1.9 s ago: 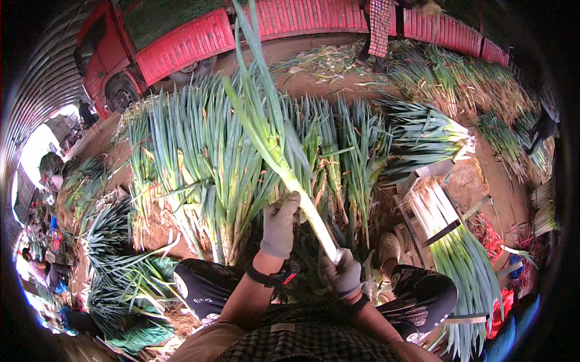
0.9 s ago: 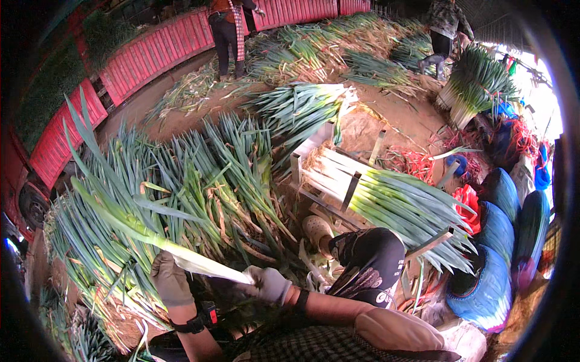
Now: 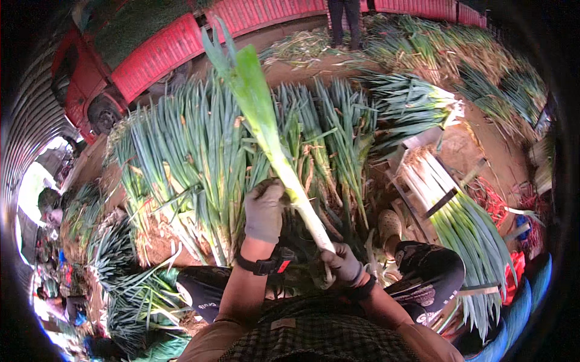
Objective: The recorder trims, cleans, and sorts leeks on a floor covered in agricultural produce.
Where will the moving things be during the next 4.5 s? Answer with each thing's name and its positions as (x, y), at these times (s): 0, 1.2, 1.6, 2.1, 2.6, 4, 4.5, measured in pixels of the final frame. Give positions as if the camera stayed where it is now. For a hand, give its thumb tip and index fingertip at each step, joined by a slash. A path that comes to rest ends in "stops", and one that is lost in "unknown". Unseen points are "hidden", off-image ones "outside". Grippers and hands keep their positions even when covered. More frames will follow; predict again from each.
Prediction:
thick leek with fanned leaves: (277, 161) (283, 173) (267, 170) (279, 169) (299, 142) (195, 175) (191, 183)
left hand: (276, 185)/(280, 182) (277, 190)/(281, 176) (293, 191)/(302, 189) (283, 192)/(292, 186) (282, 231)/(280, 225) (176, 161)/(187, 163) (178, 167)/(188, 172)
right hand: (322, 253)/(316, 254) (333, 241)/(344, 237) (331, 243)/(334, 244) (336, 240)/(331, 251) (354, 229)/(343, 243) (270, 197)/(253, 194) (319, 231)/(292, 238)

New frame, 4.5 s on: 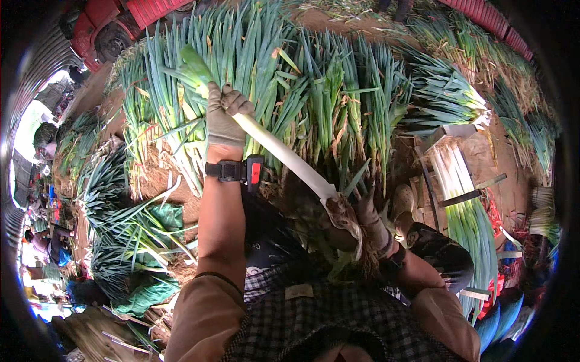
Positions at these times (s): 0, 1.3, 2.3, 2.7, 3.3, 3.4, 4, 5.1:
thick leek with fanned leaves: (222, 104) (176, 161) (286, 161) (284, 154) (279, 151) (287, 154) (257, 145) (272, 142)
slender leek with long white stalk: hidden hidden (304, 140) (298, 143) (299, 128) (306, 123) (294, 152) (296, 146)
left hand: (209, 83)/(222, 90) (191, 153)/(200, 141) (303, 159)/(303, 151) (307, 158)/(301, 144) (301, 150)/(298, 141) (312, 159)/(306, 141) (267, 139)/(270, 133) (293, 147)/(297, 145)
right hand: (364, 190)/(328, 190) (299, 173)/(299, 171) (320, 234)/(321, 201) (332, 187)/(333, 187) (327, 174)/(323, 171) (337, 161)/(334, 154) (335, 196)/(332, 193) (375, 230)/(378, 221)

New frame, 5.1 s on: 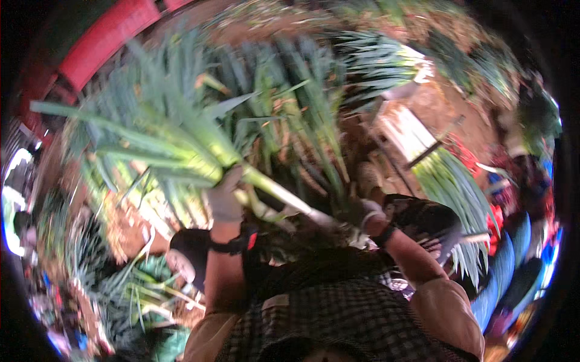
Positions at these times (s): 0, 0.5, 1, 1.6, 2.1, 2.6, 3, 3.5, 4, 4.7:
thick leek with fanned leaves: (214, 174) (224, 171) (236, 166) (223, 165) (241, 166) (239, 167) (228, 166) (224, 162) (120, 149) (153, 155)
slender leek with long white stalk: (237, 168) (247, 153) (260, 150) (256, 159) (259, 164) (259, 166) (246, 162) (241, 161) (133, 145) (159, 138)
left hand: (235, 171)/(238, 167) (246, 159)/(241, 150) (261, 160)/(247, 150) (241, 159)/(231, 148) (271, 162)/(260, 148) (272, 167)/(263, 155) (253, 158)/(244, 149) (247, 156)/(246, 147) (131, 136)/(135, 129) (152, 131)/(157, 127)
right hand: (346, 217)/(347, 208) (287, 201)/(282, 202) (289, 175)/(288, 162) (304, 192)/(302, 177) (275, 190)/(274, 178) (306, 195)/(309, 180) (328, 175)/(330, 160) (299, 211)/(290, 223) (324, 228)/(316, 249) (325, 210)/(324, 192)

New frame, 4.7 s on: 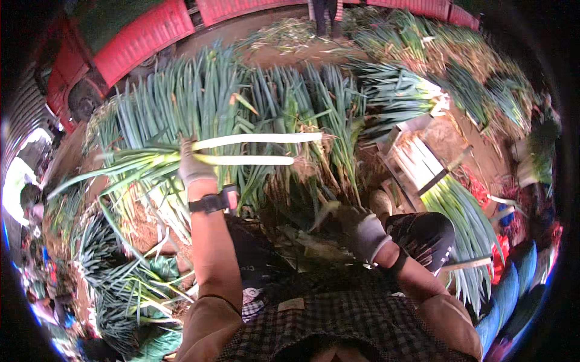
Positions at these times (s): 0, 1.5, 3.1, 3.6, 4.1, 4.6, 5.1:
thick leek with fanned leaves: (181, 160) (547, 152) (431, 214) (461, 201) (445, 196) (455, 184) (441, 187)
slender leek with long white stalk: (188, 147) (544, 159) (429, 218) (443, 223) stops
left hand: (183, 139)/(188, 136) (392, 155)/(392, 154) (423, 182)/(425, 174) (422, 184)/(422, 175) (424, 182)/(423, 177) (423, 180)/(426, 171) (424, 179)/(427, 171)
right hand: (334, 227)/(335, 210) (538, 164)/(544, 158) (429, 221)/(439, 223) (459, 209)/(462, 209) (447, 195)/(446, 191) (461, 187)/(459, 182) (445, 190)/(443, 186)

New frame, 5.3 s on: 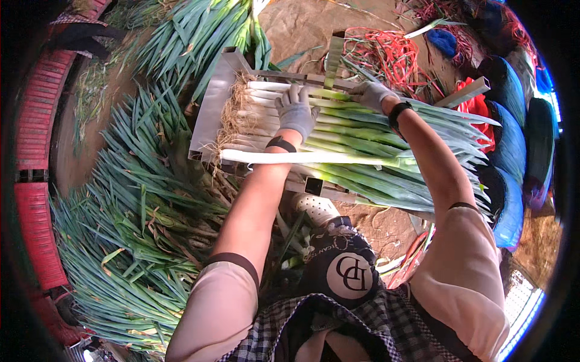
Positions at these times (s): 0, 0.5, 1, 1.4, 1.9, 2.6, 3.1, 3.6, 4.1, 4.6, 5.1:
slender leek with long white stalk: (385, 161) (385, 161) (372, 76) (354, 86) (358, 89) hidden hidden hidden hidden hidden hidden
left hand: (320, 104)/(312, 84) (321, 106)/(318, 87) (325, 104)/(321, 86) (325, 105)/(313, 86) (327, 100)/(308, 75) (319, 105)/(301, 81) (196, 239)/(195, 225) (163, 310)/(158, 297) (206, 352)/(202, 345) (199, 342)/(199, 335) (200, 326)/(200, 319)
right hand: (357, 97)/(354, 94) (366, 138)/(362, 121) (373, 84)/(374, 74) (352, 90)/(358, 84) (351, 91)/(356, 89) (367, 87)/(383, 88) (477, 79)/(466, 56) unknown

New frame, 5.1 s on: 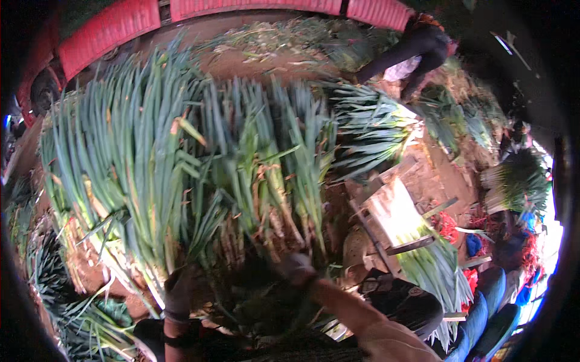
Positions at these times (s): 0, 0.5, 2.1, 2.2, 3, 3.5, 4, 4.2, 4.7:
thin leek with drooping leaves: hidden hidden (177, 269) (183, 282) (166, 253) (155, 265) (162, 294) (173, 280) (185, 268)
left hand: (186, 273)/(191, 268) (211, 266)/(218, 265) (212, 287)/(215, 285) (257, 314)/(257, 303) (180, 267)/(198, 253) (253, 285)/(254, 293) (150, 290)/(167, 271) (160, 279)/(178, 257) (175, 266)/(186, 246)
right hand: (279, 267)/(281, 264) (262, 267)/(268, 270) (287, 315)/(279, 319) (283, 324)/(277, 320) (284, 306)/(268, 301) (293, 314)/(276, 326) (287, 336)/(292, 317) (285, 329)/(290, 319) (260, 310)/(260, 295)

